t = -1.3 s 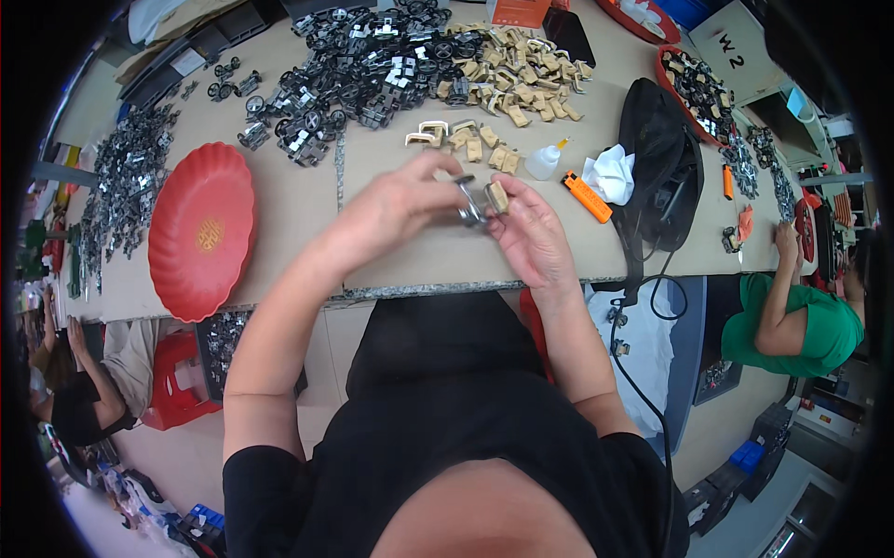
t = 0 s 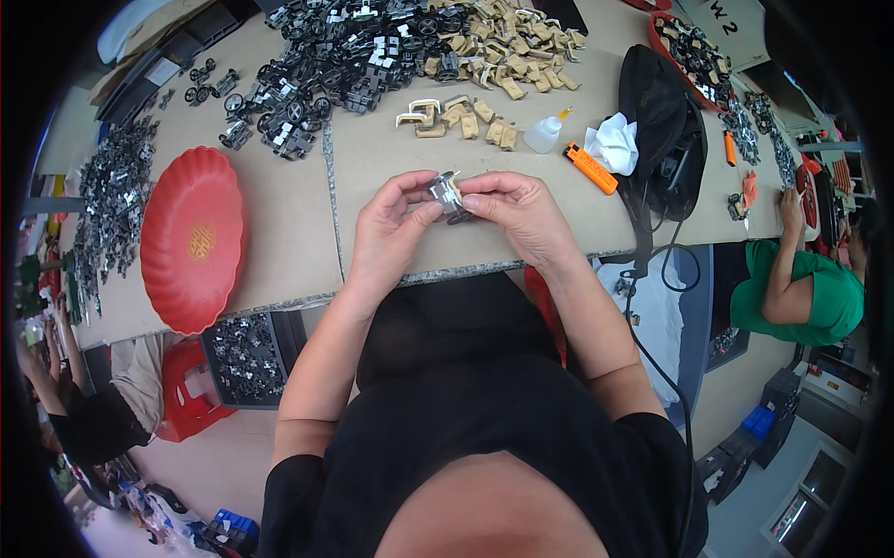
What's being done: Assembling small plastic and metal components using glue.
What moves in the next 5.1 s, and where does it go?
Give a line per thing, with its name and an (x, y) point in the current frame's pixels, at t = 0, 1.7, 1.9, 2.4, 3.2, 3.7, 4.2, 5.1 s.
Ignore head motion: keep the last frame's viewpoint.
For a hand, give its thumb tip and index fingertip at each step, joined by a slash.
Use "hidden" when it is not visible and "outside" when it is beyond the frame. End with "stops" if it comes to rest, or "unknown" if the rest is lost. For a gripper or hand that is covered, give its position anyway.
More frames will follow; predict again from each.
dark metal toy car body: (444, 197) (441, 198) (439, 197) (438, 197) (438, 201) (451, 207) (451, 214) (451, 205)
left hand: (439, 207)/(436, 177) (442, 215)/(436, 176) (434, 212)/(429, 181) (434, 214)/(431, 182) (432, 215)/(426, 190) (437, 224)/(435, 200) (432, 228)/(439, 202) (419, 220)/(432, 206)
right hand: (468, 201)/(461, 188) (462, 197)/(454, 187) (463, 192)/(457, 185) (456, 199)/(453, 188) (446, 222)/(440, 194) (461, 226)/(454, 194) (463, 226)/(457, 201) (452, 204)/(442, 179)

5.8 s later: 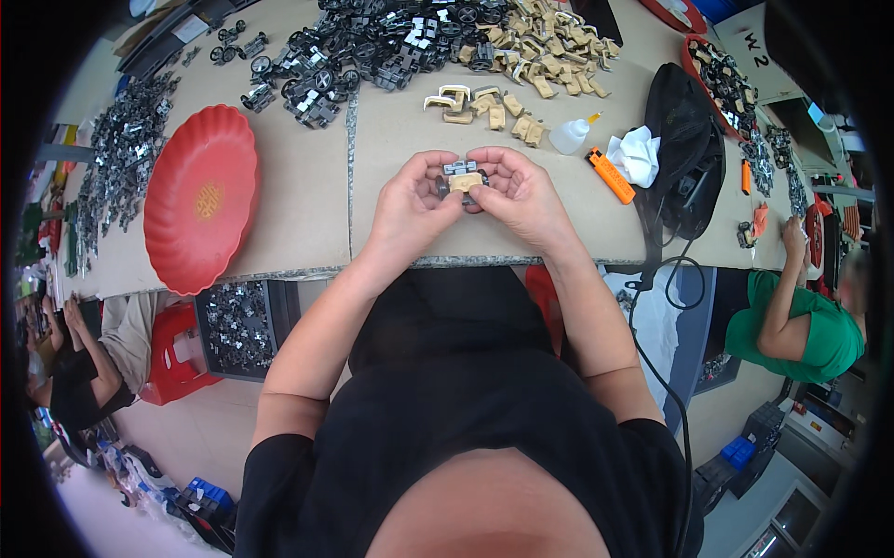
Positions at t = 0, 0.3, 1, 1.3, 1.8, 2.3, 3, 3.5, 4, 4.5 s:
left hand: (461, 192)/(456, 159) (463, 196)/(459, 161) (463, 196)/(457, 167) (459, 194)/(456, 163) (459, 189)/(457, 161) (457, 193)/(454, 158) (461, 194)/(458, 158) (455, 190)/(454, 156) (445, 159)/(468, 178) (460, 189)/(463, 160)
right hand: (471, 189)/(468, 157) (470, 193)/(470, 160) (471, 194)/(473, 161) (470, 190)/(474, 160) (471, 189)/(474, 159) (472, 189)/(471, 157) (474, 183)/(474, 155) (474, 182)/(472, 154) (494, 162)/(478, 171) (474, 185)/(478, 158)

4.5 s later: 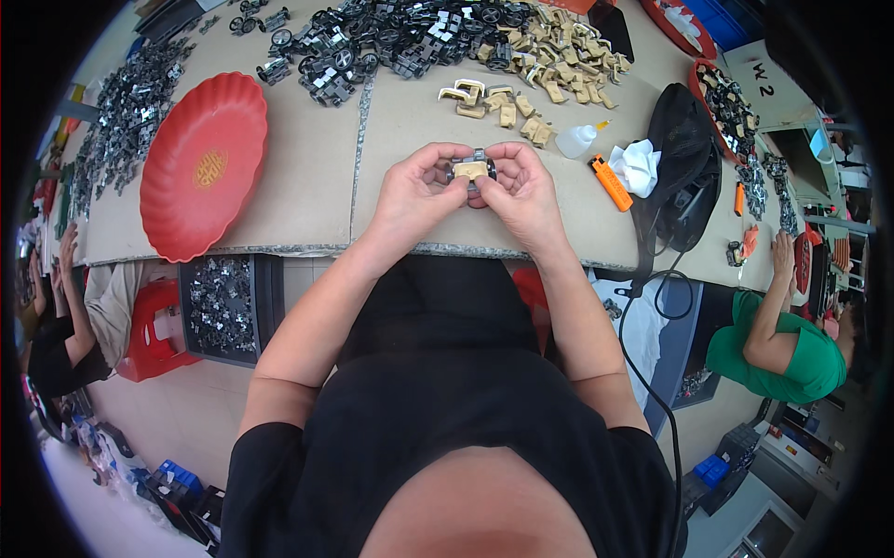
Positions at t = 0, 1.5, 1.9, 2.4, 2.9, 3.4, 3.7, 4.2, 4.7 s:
dark metal toy car body: (474, 167) (239, 178) (237, 157) stops
tan plastic toy car roof: (471, 169) (245, 174) (241, 151) stops
glue bottle with yellow nozzle: (577, 139) (577, 139) (577, 139) (574, 137) (549, 152) (530, 166) (520, 170) (516, 171) (514, 173)
tan plastic toy car roof: (453, 93) (453, 93) (453, 93) (408, 132) (441, 153) stops
left hand: (465, 180)/(470, 152) (326, 115)/(326, 92) (429, 105)/(442, 84) (399, 124)/(402, 108) (440, 162)/(437, 144) (444, 166)/(439, 148) stops
right hand: (479, 178)/(485, 152) (474, 177)/(479, 158) (584, 164)/(616, 152) (568, 143)/(589, 128) (551, 157)/(553, 137) (529, 165)/(534, 150) (516, 172)/(526, 154) (505, 173)/(518, 157) (497, 178)/(520, 160)

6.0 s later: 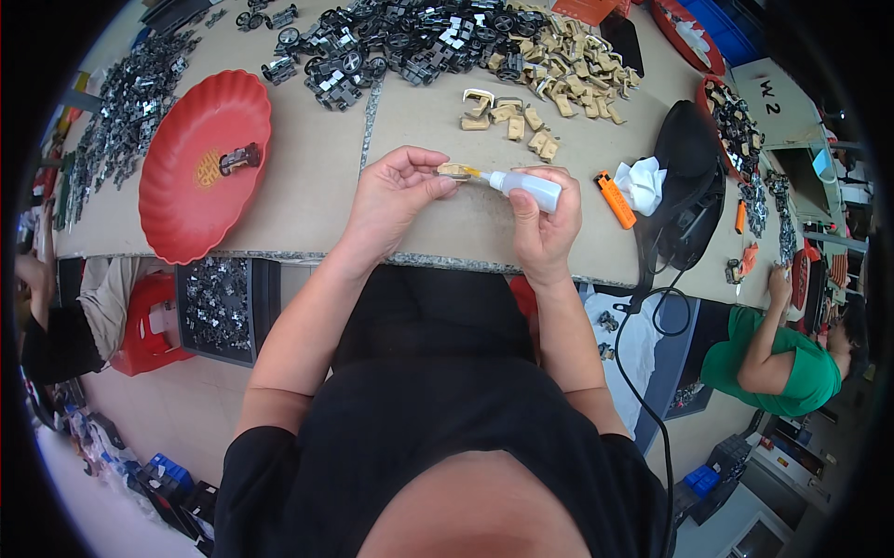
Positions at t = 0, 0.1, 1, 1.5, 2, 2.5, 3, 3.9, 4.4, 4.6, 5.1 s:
glue bottle with yellow nozzle: (527, 188) (526, 190) (549, 182) (592, 177) (586, 177) (587, 178) (580, 179) (536, 185) stops
right hand: (511, 188)/(531, 174) (510, 190)/(530, 176) (539, 181)/(553, 167) (584, 177)/(607, 166) (577, 177)/(604, 169) (587, 198)/(618, 188) (575, 185)/(580, 164) (534, 182)/(542, 169) (530, 182)/(540, 170) (527, 185)/(537, 172) (522, 189)/(539, 175)

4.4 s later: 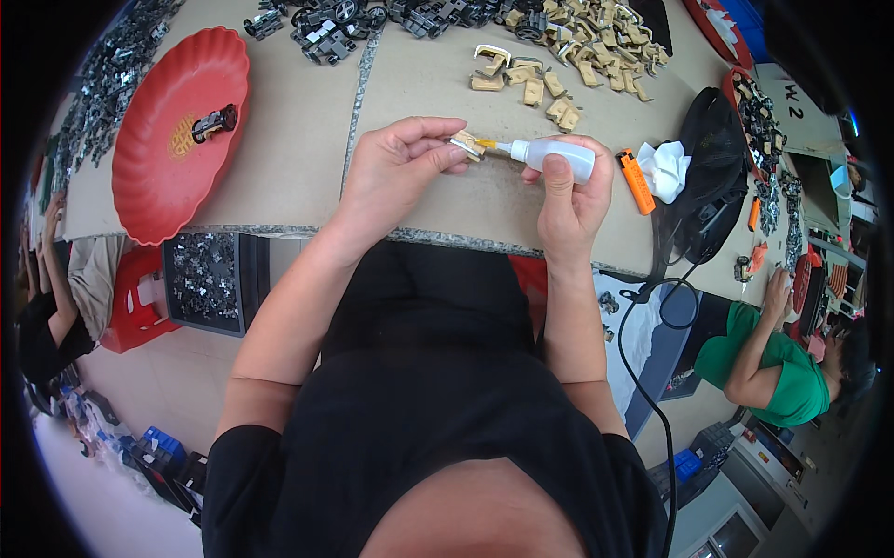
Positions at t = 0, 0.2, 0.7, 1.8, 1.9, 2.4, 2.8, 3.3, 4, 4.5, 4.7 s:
glue bottle with yellow nozzle: (555, 158) (551, 159) (553, 162) (618, 155) (616, 159) stops
tan plastic toy car roof: (468, 145) (467, 145) (467, 143) (463, 139) (482, 146) (531, 164) (539, 159) (516, 159) (504, 156) (490, 162) (485, 162)
dark metal toy car body: (328, 49) (328, 49) (328, 49) (328, 49) (328, 49) (328, 49) (340, 64) (356, 84) (376, 83) (474, 161) (473, 159)
left hand: (458, 149)/(466, 124) (457, 148)/(464, 125) (455, 149)/(462, 126) (454, 144)/(461, 123) (469, 148)/(477, 128) (511, 165)/(528, 143) (375, 59)/(350, 42) (345, 89)/(339, 59) (408, 90)/(399, 62) (465, 180)/(478, 134) (470, 183)/(483, 132)
right hand: (550, 155)/(561, 141) (546, 157)/(557, 144) (541, 161)/(560, 147) (604, 155)/(633, 145) (601, 158)/(630, 150) (560, 180)/(515, 145) (565, 172)/(526, 148) (535, 172)/(519, 148) (513, 173)/(510, 140) (502, 183)/(502, 140) (500, 184)/(498, 140)

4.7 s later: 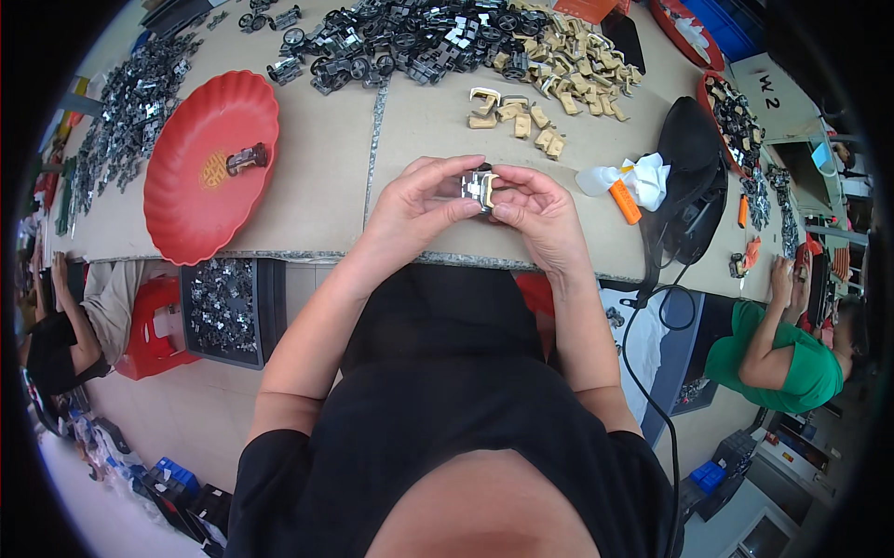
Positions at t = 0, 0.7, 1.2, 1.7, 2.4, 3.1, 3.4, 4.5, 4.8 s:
tan plastic toy car roof: (485, 191) (482, 193) (479, 193) (478, 191) (470, 195) (464, 205) (464, 207) (473, 191) (470, 196)
dark metal toy car body: (474, 188) (473, 191) (471, 191) (471, 191) (465, 203) (461, 213) (460, 213) (472, 182) (470, 186)
left hand: (473, 209)/(481, 165) (470, 207)/(475, 170) (468, 209)/(473, 172) (467, 209)/(467, 178) (448, 205)/(456, 171) (442, 217)/(452, 200) (443, 219)/(454, 202) (467, 199)/(465, 166) (466, 204)/(464, 169)
right hand: (498, 209)/(494, 171) (495, 205)/(495, 173) (496, 203)/(492, 172) (488, 204)/(482, 175) (475, 227)/(472, 195) (471, 229)/(473, 207) (471, 230)/(471, 210) (480, 201)/(481, 167) (476, 206)/(479, 170)

